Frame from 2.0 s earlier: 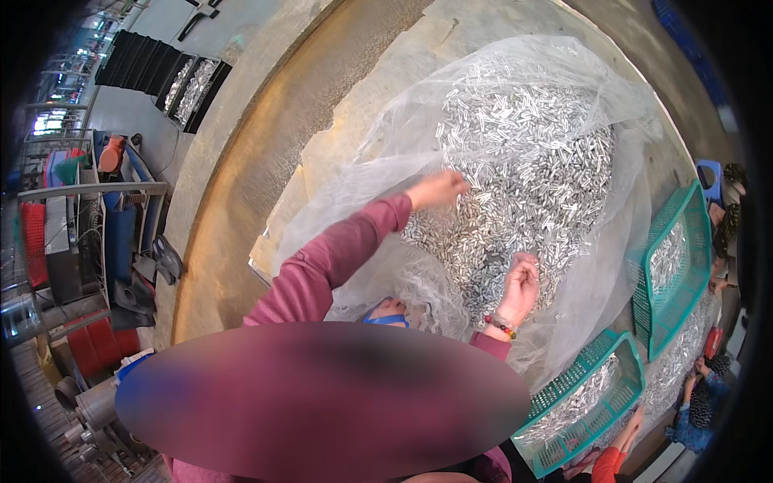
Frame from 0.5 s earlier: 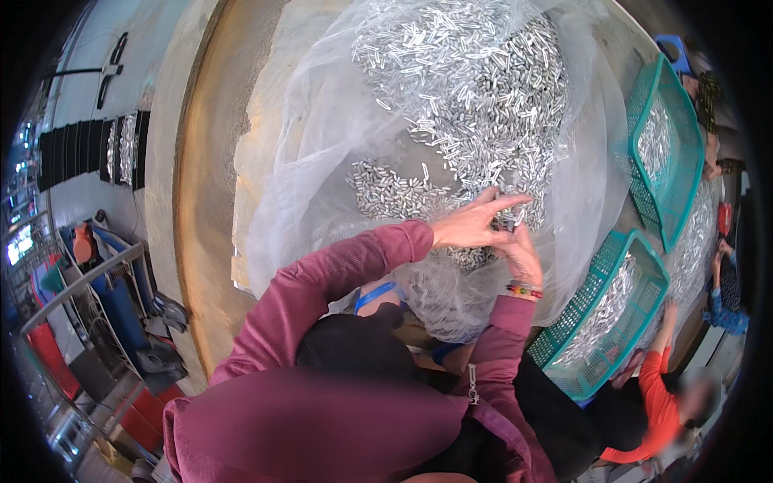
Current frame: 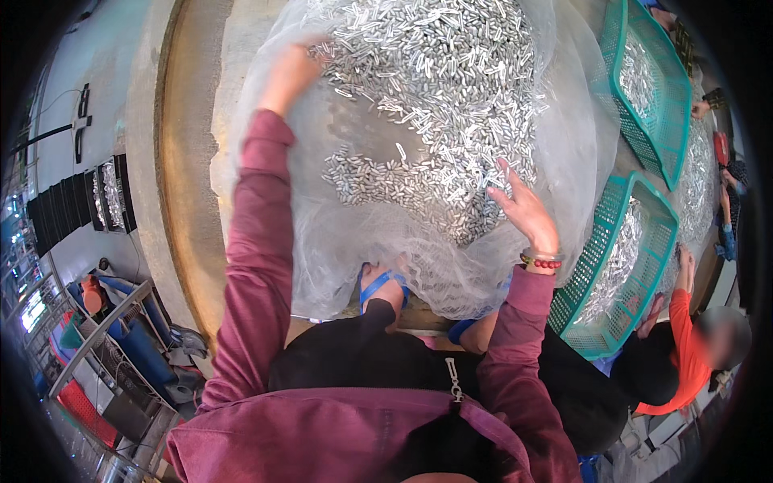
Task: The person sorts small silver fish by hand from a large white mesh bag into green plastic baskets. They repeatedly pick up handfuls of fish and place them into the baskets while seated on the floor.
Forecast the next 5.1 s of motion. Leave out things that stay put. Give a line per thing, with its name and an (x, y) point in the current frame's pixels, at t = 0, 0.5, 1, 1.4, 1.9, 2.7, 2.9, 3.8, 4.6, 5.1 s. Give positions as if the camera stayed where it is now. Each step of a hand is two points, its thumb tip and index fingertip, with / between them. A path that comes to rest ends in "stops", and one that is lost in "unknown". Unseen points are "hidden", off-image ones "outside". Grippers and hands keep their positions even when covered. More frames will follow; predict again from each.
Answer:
handful of small silver fish: hidden hidden hidden hidden (561, 177) (541, 186) (535, 192) (526, 185) (515, 197) (516, 194)
left hand: (327, 53)/(331, 39) (454, 189)/(446, 175) (440, 158)/(447, 139) (470, 183)/(481, 166) (444, 155)/(444, 147) (455, 176)/(453, 162) (456, 166)/(452, 158) (450, 169)/(445, 160) (464, 155)/(473, 160) (437, 173)/(435, 165)
right hand: (492, 188)/(501, 163) (493, 187)/(509, 174) (491, 174)/(489, 177) (503, 177)/(496, 182) (560, 182)/(539, 201) (535, 185)/(527, 175) (537, 174)/(527, 169) (527, 163)/(514, 175) (505, 167)/(502, 180) (486, 168)/(496, 170)

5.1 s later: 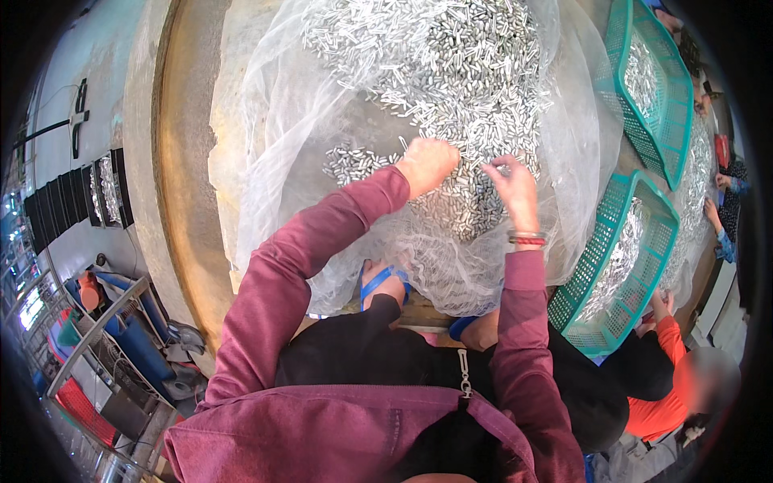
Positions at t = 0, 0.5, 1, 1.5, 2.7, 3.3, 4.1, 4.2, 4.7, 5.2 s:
handful of small silver fish: (520, 190) (522, 185) hidden hidden hidden hidden hidden hidden (527, 151) hidden
left hand: (439, 168)/(437, 159) (443, 142)/(455, 152) (457, 133)/(448, 155) (442, 149)/(441, 149) (441, 132)/(441, 140) (424, 136)/(424, 133) (423, 154)/(412, 149) (421, 149)/(406, 145) (413, 139)/(413, 136) (402, 128)/(422, 133)
right hand: (489, 163)/(499, 166) (531, 174)/(525, 180) (464, 189)/(465, 183) (475, 162)/(475, 143) (482, 143)/(489, 151) (455, 145)/(466, 143) (465, 186)/(472, 185) (465, 180)/(472, 182) (533, 142)/(529, 145) (486, 143)/(492, 139)

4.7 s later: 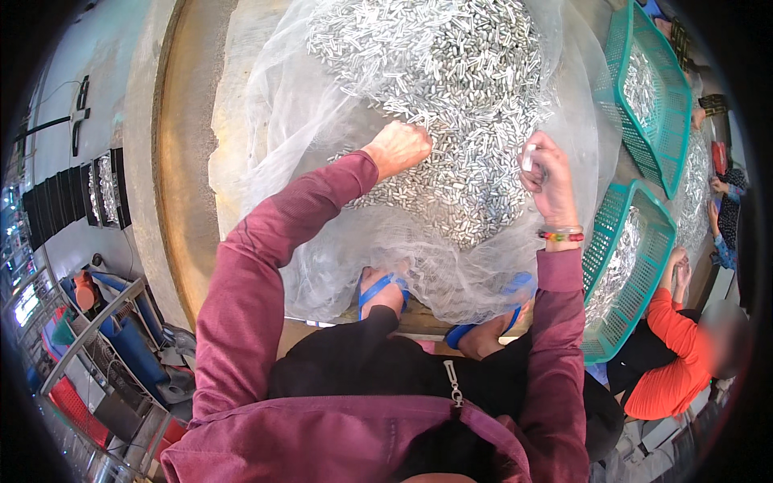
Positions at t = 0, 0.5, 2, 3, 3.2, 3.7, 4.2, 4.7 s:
handful of small silver fish: hidden (398, 145) (403, 138) hidden hidden (398, 158) (393, 141) (388, 122)
left hand: (414, 148)/(415, 144) (406, 136)/(425, 142) (420, 123)/(428, 130) (447, 169)/(454, 164) (434, 171)/(436, 167) (408, 147)/(411, 152) (421, 147)/(409, 143) (406, 130)/(400, 129)
right hand: (534, 152)/(530, 155) (487, 153)/(493, 149) (462, 175)/(467, 167) (487, 127)/(492, 121) (504, 101)/(510, 101) (453, 145)/(458, 130) (473, 165)/(482, 148) (450, 167)/(461, 169)

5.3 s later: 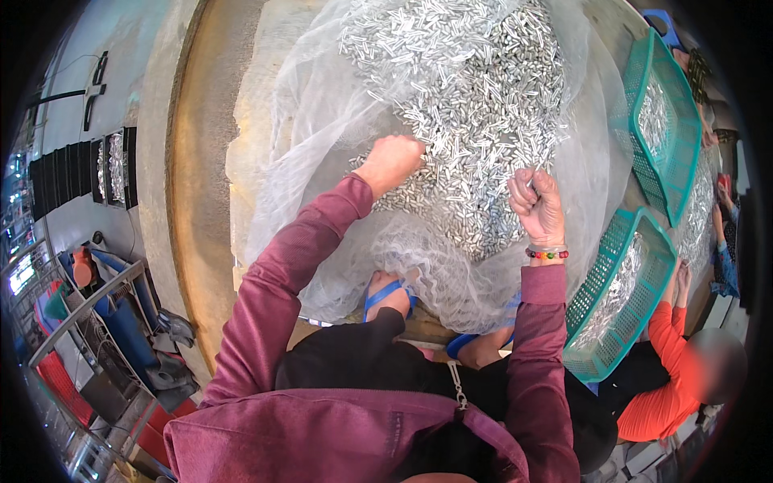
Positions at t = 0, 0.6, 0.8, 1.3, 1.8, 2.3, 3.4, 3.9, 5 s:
handful of small silver fish: (533, 191) (533, 192) (533, 193) (533, 195) hidden hidden hidden (496, 186) (648, 333)
handful of small silver fish: (408, 141) (402, 153) (397, 151) (396, 152) (394, 153) hidden (421, 158) hidden hidden
left hand: (422, 164)/(419, 154) (421, 149)/(422, 153) (405, 133)/(424, 146) (413, 167)/(414, 163) (422, 145)/(418, 149) (408, 181)/(408, 176) (430, 130)/(426, 158) (524, 168)/(521, 163) (455, 193)/(464, 189)
right hand: (534, 172)/(523, 180) (473, 192)/(470, 198) (463, 189)/(477, 192) (532, 187)/(522, 193) (459, 208)/(457, 202) (499, 167)/(501, 163) (475, 174)/(474, 181) (510, 162)/(492, 150) (657, 311)/(640, 316)

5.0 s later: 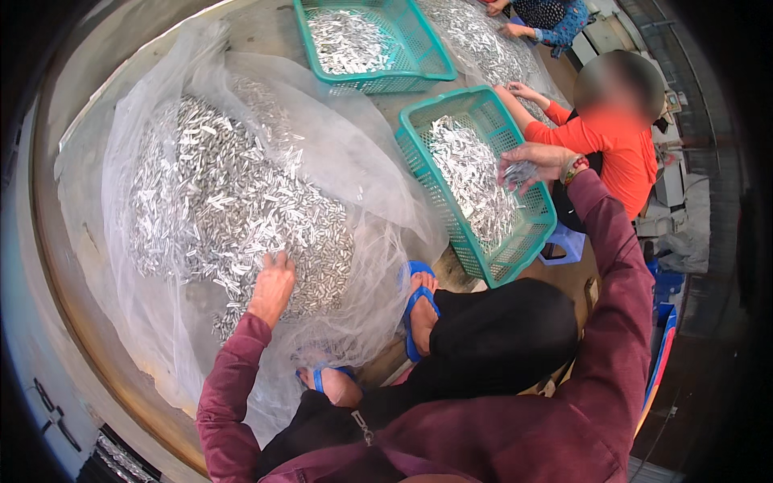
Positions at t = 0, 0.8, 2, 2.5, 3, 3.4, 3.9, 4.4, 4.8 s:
left hand: (283, 276)/(285, 267) (259, 237)/(254, 220) (262, 260)/(255, 270) (298, 236)/(292, 233) (266, 245)/(266, 236) (296, 249)/(283, 254) (267, 230)/(270, 232) (286, 239)/(275, 242) (290, 235)/(295, 237)
right hand: (503, 153)/(498, 173) (308, 266)/(296, 260) (315, 251)/(316, 251) (328, 221)/(320, 229) (326, 222)/(310, 218) (337, 239)/(339, 233) (307, 220)/(311, 207) (327, 221)/(333, 225) (336, 204)/(327, 203)

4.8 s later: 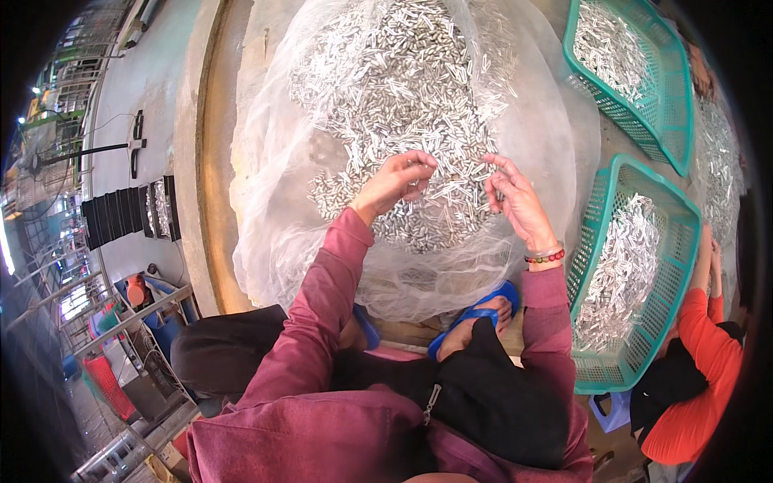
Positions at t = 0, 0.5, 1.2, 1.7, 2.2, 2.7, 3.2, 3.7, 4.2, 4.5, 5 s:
handful of small silver fish: hidden hidden (486, 192) (485, 191) (484, 191) (483, 190) (485, 213) (495, 197) (514, 195) (526, 208) hidden
left hand: (431, 167)/(435, 172) (427, 167)/(429, 172) (440, 175)/(438, 183) (430, 181)/(450, 185) (438, 206)/(437, 192) (439, 178)/(430, 185) (416, 174)/(416, 177) (441, 199)/(436, 194) (443, 178)/(460, 171) (455, 193)/(450, 186) (432, 172)/(434, 184)
right hand: (491, 176)/(486, 169) (473, 195)/(471, 195) (483, 196)/(488, 188) (480, 191)/(489, 178) (464, 204)/(466, 205) (483, 187)/(480, 184) (476, 198)/(472, 204) (472, 199)/(474, 199) (518, 182)/(509, 173) (519, 183)/(514, 194) (494, 207)/(494, 207)

